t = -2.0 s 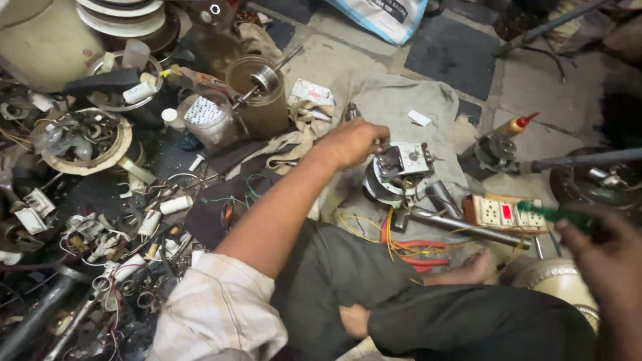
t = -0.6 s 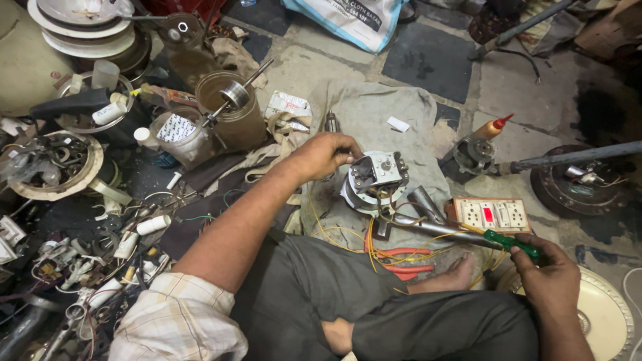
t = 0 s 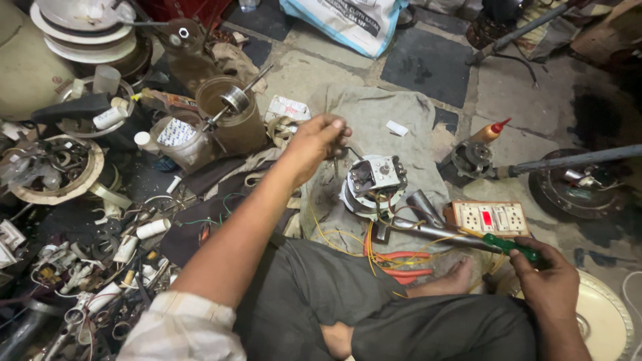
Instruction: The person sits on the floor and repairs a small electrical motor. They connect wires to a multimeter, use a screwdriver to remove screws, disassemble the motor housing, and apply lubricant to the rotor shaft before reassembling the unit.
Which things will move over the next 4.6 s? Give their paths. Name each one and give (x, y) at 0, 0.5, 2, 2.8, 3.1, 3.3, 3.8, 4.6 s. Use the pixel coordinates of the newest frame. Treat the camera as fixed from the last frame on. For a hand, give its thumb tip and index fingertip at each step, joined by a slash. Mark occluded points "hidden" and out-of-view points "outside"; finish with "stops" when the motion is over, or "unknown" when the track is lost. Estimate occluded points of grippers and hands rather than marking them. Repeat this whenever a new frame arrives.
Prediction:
green-handled screwdriver: (507, 247) (506, 244) (445, 249) (460, 253) stops
cylindrical metal motor housing: (368, 198) (368, 198) (379, 194) (373, 180) (374, 181) (376, 184) (371, 182) (394, 241)
motor stator with top bracket and wires: (377, 174) (377, 174) (382, 172) (354, 133) (360, 135) (362, 138) (355, 136) (297, 127)
left hand: (341, 128)/(346, 130) (292, 116)/(332, 127) (377, 212)/(358, 154) (351, 153)/(360, 136) (363, 159)/(354, 132) (364, 161)/(364, 138) (351, 155)/(353, 134) (265, 123)/(293, 117)
right hand: (513, 252)/(520, 239) (513, 251)/(519, 241) (457, 254)/(459, 233) (403, 205)/(392, 180) (401, 189)/(382, 178) (402, 194)/(382, 181) (395, 194)/(382, 187) (424, 264)/(428, 227)

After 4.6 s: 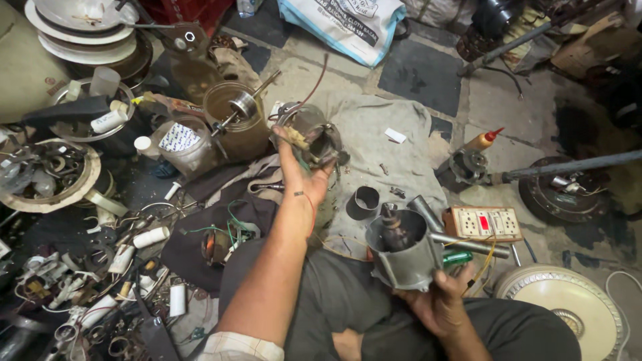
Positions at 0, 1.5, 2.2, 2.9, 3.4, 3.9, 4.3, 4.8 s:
cylindrical metal motor housing: (403, 253) (463, 251) (444, 254) (456, 264) (419, 257) (399, 242) (494, 230) (408, 272)
motor stator with top bracket and wires: (309, 138) (302, 169) (344, 171) stops
dark worn rotor with fan: (393, 229) (463, 217) (443, 234) (451, 249) (399, 234) (377, 216) (366, 183) (404, 167)
left hand: (275, 134)/(301, 127) (317, 179)/(278, 183) (425, 217)/(425, 200) (420, 225)/(420, 220) (370, 211)/(368, 209) (345, 202)/(347, 199) (333, 148)/(334, 146) (379, 142)/(370, 138)
right hand: (437, 276)/(437, 239) (493, 277)/(459, 255) (464, 284)/(452, 247) (485, 296)/(472, 246) (439, 296)/(454, 250) (436, 284)/(444, 255) (501, 271)/(521, 248) (420, 287)/(417, 269)

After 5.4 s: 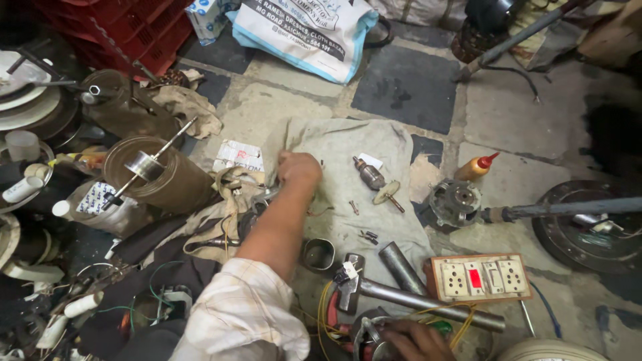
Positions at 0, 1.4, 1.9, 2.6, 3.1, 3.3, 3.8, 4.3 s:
cylindrical metal motor housing: (375, 337) (395, 351) stops
shiny green-trimmed rotor with fan: hidden (362, 215) (340, 236) (340, 300) (352, 294) (344, 277) (324, 302) (331, 304)
oil bottle with red nozzle: (475, 168) (475, 168) (475, 168) (475, 168) (475, 168) (475, 168) (475, 168) (521, 141)
left hand: (307, 172)/(299, 168) (265, 241)/(276, 230) (234, 256)/(246, 253) outside/(275, 303) outside/(311, 289) (339, 318)/(312, 250) (319, 278)/(317, 251) (310, 264)/(319, 249)
right hand: (394, 354)/(388, 334) outside/(397, 313) outside outside outside/(360, 357) outside/(373, 327) (502, 180)/(515, 166) (494, 153)/(513, 141)

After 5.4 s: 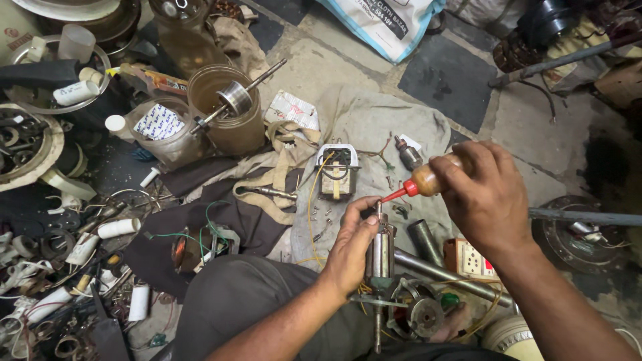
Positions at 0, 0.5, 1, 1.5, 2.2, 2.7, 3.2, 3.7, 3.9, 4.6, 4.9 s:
cylindrical metal motor housing: (416, 311) (416, 311) (410, 302) (479, 304) (418, 307) (381, 311) (410, 287) stops
shiny green-trimmed rotor with fan: (380, 256) (352, 235) (351, 213) (379, 240) (397, 291) (354, 198) (347, 174) (355, 181) (355, 181) (348, 174) (338, 169)
oil bottle with red nozzle: (429, 178) (442, 194) (423, 208) (423, 208) (423, 208) (423, 208) (403, 193) (431, 201) (429, 201) (458, 197) (460, 211)
left hand: (373, 221)/(380, 203) (337, 201)/(334, 192) (336, 188)/(322, 181) (363, 216)/(334, 189) (389, 276)/(340, 228) (347, 160)/(313, 132) (351, 142)/(327, 124) (357, 149)/(331, 134) (355, 150)/(329, 137) (342, 147)/(322, 141) (330, 141)/(317, 144)
right hand: (445, 182)/(435, 164) (424, 201)/(445, 187) (431, 302)/(459, 268) outside/(507, 329) outside/(448, 309) (442, 307)/(438, 283) (408, 204)/(408, 185) (441, 213)/(435, 185) (437, 205)/(427, 188) (440, 211)/(465, 191) (439, 215)/(466, 205)

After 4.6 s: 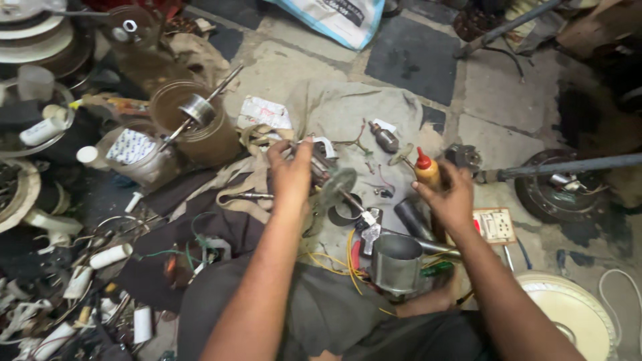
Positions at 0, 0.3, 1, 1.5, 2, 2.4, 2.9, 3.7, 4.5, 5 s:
cylindrical metal motor housing: (396, 265) (396, 265) (396, 265) (396, 265) (400, 264) (397, 272) (391, 271) (399, 212) (419, 227) (411, 220)
shiny green-trimmed rotor with fan: (319, 168) (308, 165) (315, 165) (314, 168) (322, 169) (332, 172) (334, 170) (374, 180) (401, 197) (404, 197)
oil bottle with red nozzle: (427, 171) (435, 185) (474, 193) (493, 195) stops
left hand: (307, 143)/(289, 141) (294, 139)/(285, 144) (300, 139)/(290, 146) (302, 144)/(287, 148) (305, 146)/(291, 149) (318, 153)/(297, 147) (320, 150)/(295, 144) (381, 180)/(340, 139) (425, 226)/(380, 174) (421, 219)/(388, 174)
right hand: (415, 188)/(435, 164) (418, 192)/(442, 178) (452, 195)/(481, 185) (488, 199)/(515, 192) (395, 298)/(427, 245) (384, 304)/(416, 256) (410, 290)/(417, 264) (434, 209)/(405, 192) (434, 205)/(401, 193) (434, 207)/(413, 193)

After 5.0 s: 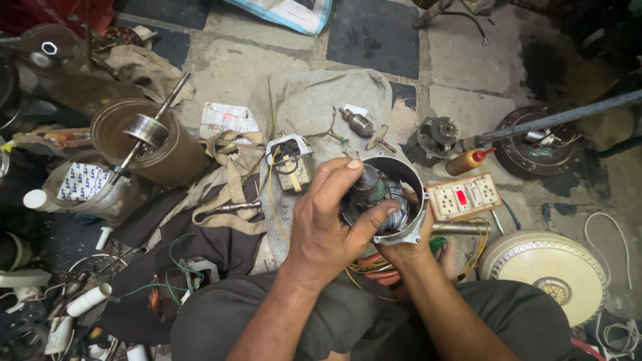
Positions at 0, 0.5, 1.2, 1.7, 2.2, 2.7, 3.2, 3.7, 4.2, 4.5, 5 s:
cylindrical metal motor housing: (389, 201) (393, 215) (389, 203) (386, 194) (380, 180) (375, 192) (395, 212) (419, 208) (419, 207) (407, 209) (387, 203)
motor stator with top bracket and wires: (291, 162) (291, 162) (291, 162) (291, 162) (291, 162) (291, 162) (291, 162) (293, 161) (290, 152) (298, 124) (332, 148)
shiny green-trimmed rotor with fan: (370, 189) (187, 160) (361, 190) (366, 184) (359, 171) (361, 172) (402, 207) (420, 188) (417, 180) (396, 185) (365, 176)
left hand: (393, 208)/(347, 168) (184, 163)/(125, 143) (391, 213)/(329, 175) (384, 198)/(345, 159) (374, 189)/(342, 148) (377, 191)/(338, 139) (434, 224)/(408, 200) (309, 188)/(283, 185) (309, 160)/(268, 159) (279, 128)/(294, 117) (335, 170)/(324, 148)
right hand: (410, 185)/(386, 174) (410, 178)/(382, 166) (415, 181)/(387, 165) (414, 180)/(386, 163) (409, 184)/(386, 172) (409, 218)/(380, 191) (434, 245)/(394, 231) (459, 238)/(434, 221) (458, 236)/(439, 224) (453, 238)/(441, 211) (443, 235)/(428, 201)

